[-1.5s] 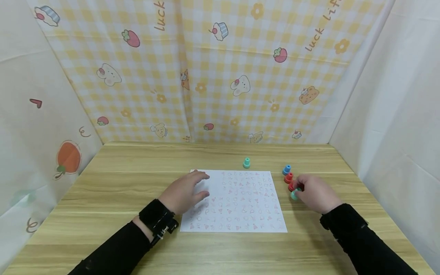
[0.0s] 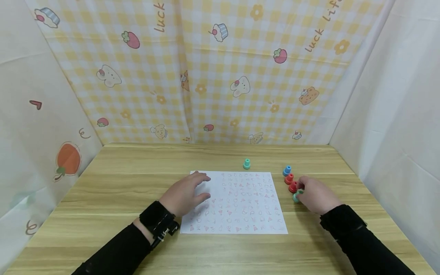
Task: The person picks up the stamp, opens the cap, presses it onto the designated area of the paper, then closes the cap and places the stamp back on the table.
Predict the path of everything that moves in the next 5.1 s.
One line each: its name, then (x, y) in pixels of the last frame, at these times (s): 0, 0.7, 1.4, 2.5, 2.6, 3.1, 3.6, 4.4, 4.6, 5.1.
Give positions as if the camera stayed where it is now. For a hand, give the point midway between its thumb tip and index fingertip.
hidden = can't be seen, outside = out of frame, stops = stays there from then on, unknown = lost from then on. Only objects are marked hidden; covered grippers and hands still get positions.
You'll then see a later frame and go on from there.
mint green stamp: (247, 163) (247, 163) (244, 164) (243, 162) (243, 162) (238, 166) (233, 176) (221, 182) stops
left hand: (207, 189) (207, 186) (207, 187) (212, 187) (212, 187) (216, 185) (215, 181) (218, 185) (218, 186) (217, 190)
right hand: (296, 195) (251, 165) (242, 162) (241, 160) (241, 161) (236, 168) (232, 175) (219, 183) (217, 183) (216, 187)

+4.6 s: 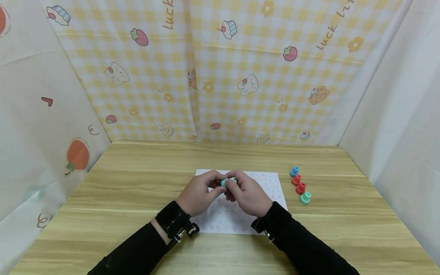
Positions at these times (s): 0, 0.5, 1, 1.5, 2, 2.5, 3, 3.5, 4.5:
mint green stamp cap: (223, 183) (222, 184) (221, 185) (221, 184) (220, 183) (216, 178) stops
left hand: (225, 186) (224, 190) (222, 190) (222, 189) (222, 187) (218, 182) (215, 180) stops
right hand: (223, 183) (222, 187) (222, 187) (223, 184) (224, 182) (229, 179) (233, 176) (228, 185) (226, 192)

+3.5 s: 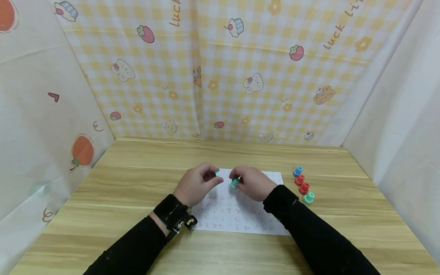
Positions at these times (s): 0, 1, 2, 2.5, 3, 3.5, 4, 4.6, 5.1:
mint green stamp: (235, 183) (233, 189) (233, 190) (235, 181) (239, 175) (234, 178) (233, 180) stops
mint green stamp cap: (217, 174) (218, 174) (220, 175) (220, 177) (223, 178) (225, 179) stops
left hand: (219, 178) (219, 178) (221, 180) (221, 180) (224, 182) (227, 183) stops
right hand: (231, 183) (229, 190) (229, 191) (231, 183) (237, 174) (233, 179) (231, 182) stops

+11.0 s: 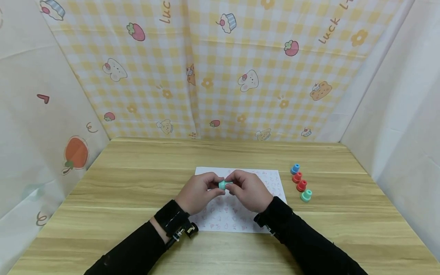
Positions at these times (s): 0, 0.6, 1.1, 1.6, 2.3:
mint green stamp: (224, 184) (224, 182) (234, 176) (265, 165) (280, 165)
left hand: (223, 189) (222, 186) (218, 180) (210, 178) (206, 178)
right hand: (222, 187) (222, 184) (232, 176) (263, 165) (278, 161)

